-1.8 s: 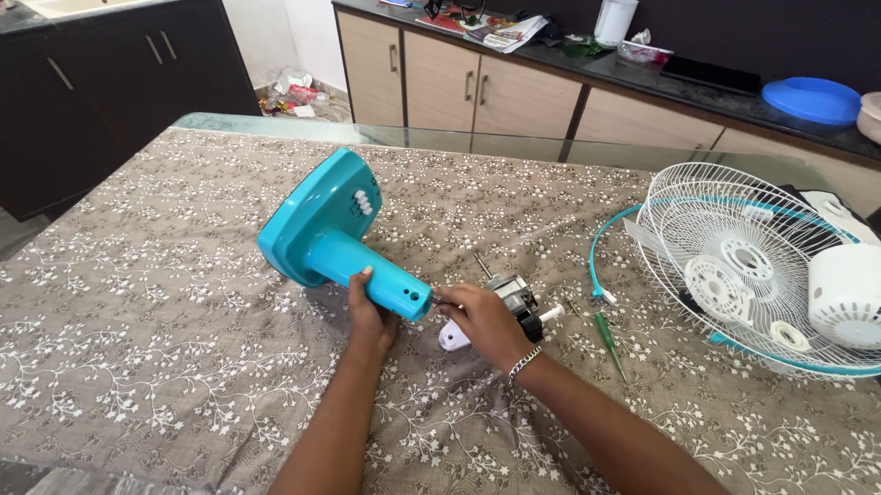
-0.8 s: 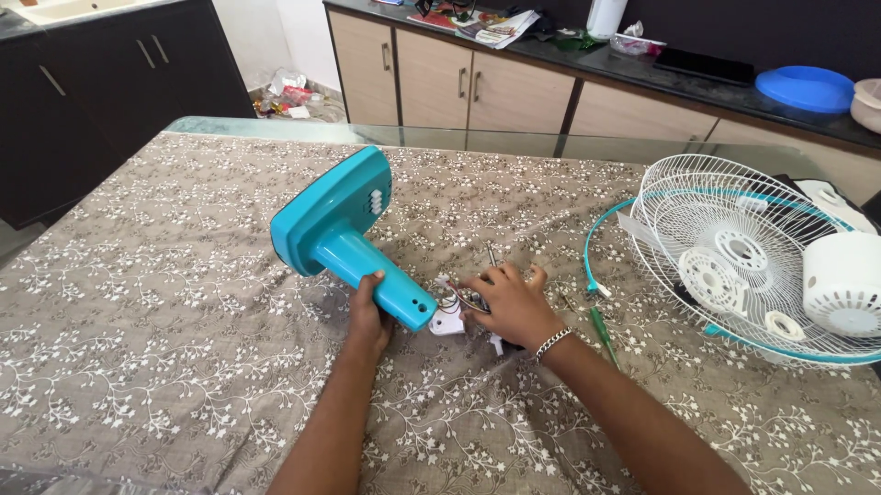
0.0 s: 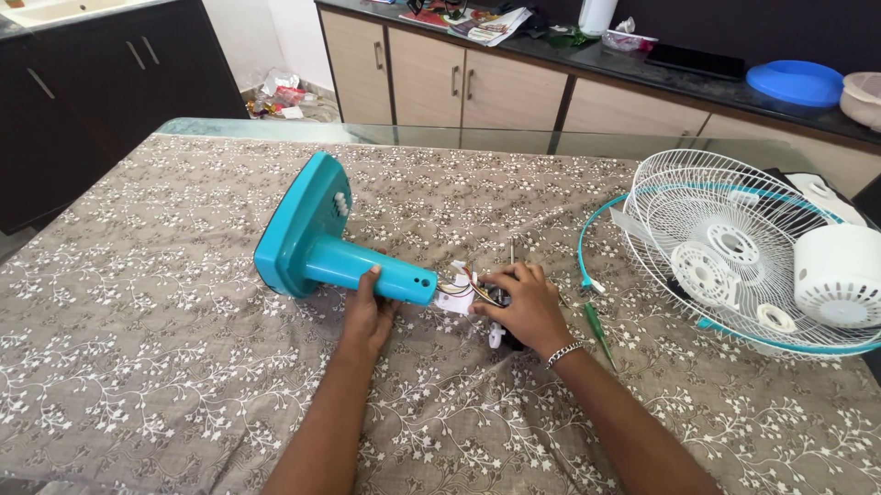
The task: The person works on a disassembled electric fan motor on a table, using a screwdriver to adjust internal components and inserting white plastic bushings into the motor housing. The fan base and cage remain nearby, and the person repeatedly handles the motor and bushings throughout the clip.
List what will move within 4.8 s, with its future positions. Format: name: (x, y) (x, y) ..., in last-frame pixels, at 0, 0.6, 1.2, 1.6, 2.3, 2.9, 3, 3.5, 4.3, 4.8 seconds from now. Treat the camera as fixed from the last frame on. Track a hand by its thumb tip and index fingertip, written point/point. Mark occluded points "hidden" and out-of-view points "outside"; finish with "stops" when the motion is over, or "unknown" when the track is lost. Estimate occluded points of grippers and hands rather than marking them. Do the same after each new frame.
teal fan base: (328, 250) (336, 256) (340, 257) (336, 256) (332, 257) (340, 253) (340, 252) (343, 251) (348, 254) (352, 269)
left hand: (378, 266)/(377, 254) (389, 273)/(392, 268) (433, 274)/(443, 271) (431, 278)/(446, 265) (429, 276)/(443, 266) (431, 277)/(441, 272) (431, 280)/(442, 273) (435, 277)/(441, 274) (443, 280)/(442, 276) (454, 289)/(453, 284)
right hand: (472, 314)/(487, 284) (478, 302)/(493, 277) (478, 308)/(501, 267) (464, 299)/(459, 275) (473, 275)/(453, 258) (464, 284)/(458, 270) (463, 284)/(459, 274) (467, 268)/(462, 258) (476, 271)/(472, 265) (475, 267)/(475, 258)

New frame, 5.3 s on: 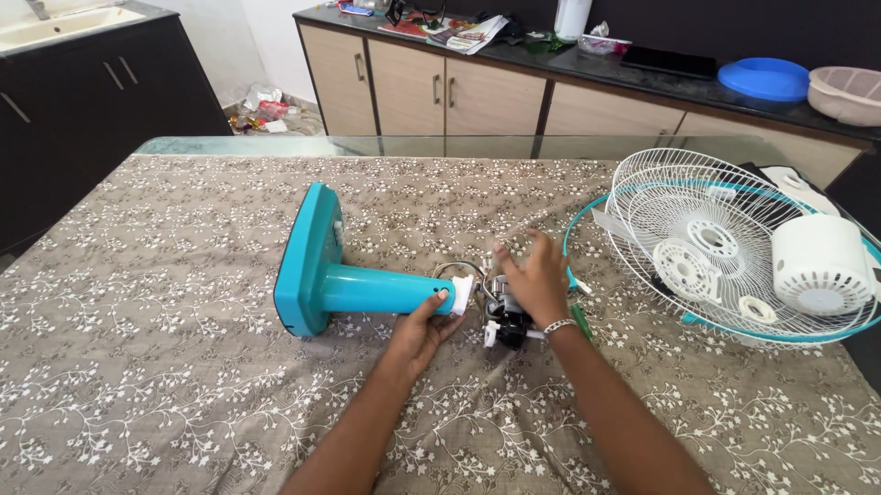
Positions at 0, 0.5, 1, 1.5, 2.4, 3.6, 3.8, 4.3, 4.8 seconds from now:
small metal bolt: (544, 301) (544, 301) (544, 301) (544, 301) (544, 301) (544, 301) (544, 301) (542, 303) (515, 283)
left hand: (442, 296)/(442, 290) (434, 293)/(429, 278) (434, 294)/(433, 283) (436, 295)/(436, 277) (435, 293)/(441, 286) stops
right hand: (495, 251)/(528, 234) (494, 276)/(494, 259) (498, 268)/(504, 251) (517, 266)/(513, 257) (572, 266)/(575, 263) (594, 285)/(595, 276) (576, 297)/(581, 297) (539, 309)/(538, 299) (523, 285)/(518, 285)

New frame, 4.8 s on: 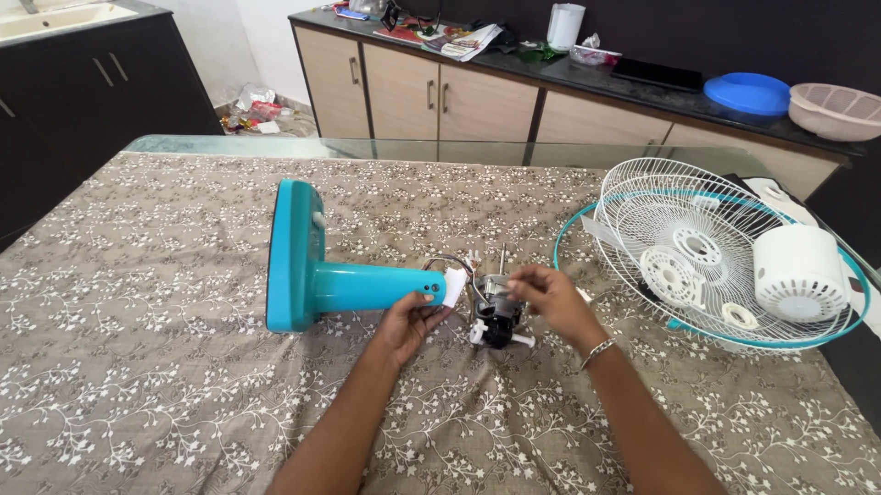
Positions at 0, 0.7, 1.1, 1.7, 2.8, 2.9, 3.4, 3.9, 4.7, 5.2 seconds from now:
small metal bolt: (508, 285) (469, 317) (488, 297) (506, 254) (505, 260) (500, 261) (496, 270) (505, 267) (508, 273) (515, 270)
right hand: (514, 288)/(510, 288) (471, 321)/(463, 313) (499, 295)/(484, 293) (516, 240)/(504, 265) (512, 253)/(501, 277) (507, 259)/(492, 271) (500, 270)/(492, 260) (505, 266)/(515, 251) (505, 270)/(495, 271) (516, 261)/(500, 260)

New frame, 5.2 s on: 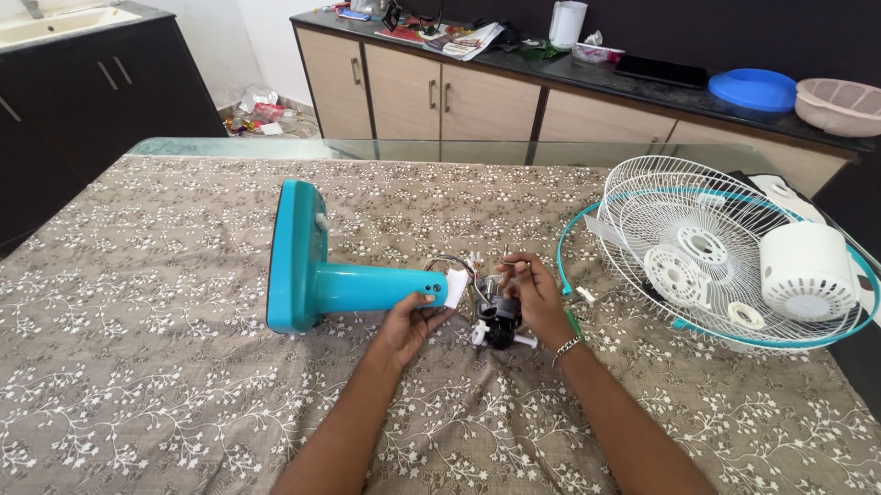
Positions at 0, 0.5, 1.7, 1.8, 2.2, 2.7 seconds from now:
small metal bolt: (516, 271) (515, 267) (507, 261) (509, 262) (562, 246) (543, 248)
right hand: (517, 262)/(501, 260) (516, 267)/(508, 242) (512, 268)/(503, 253) (515, 267)/(504, 256) (570, 247)/(560, 248) (546, 252)/(545, 241)

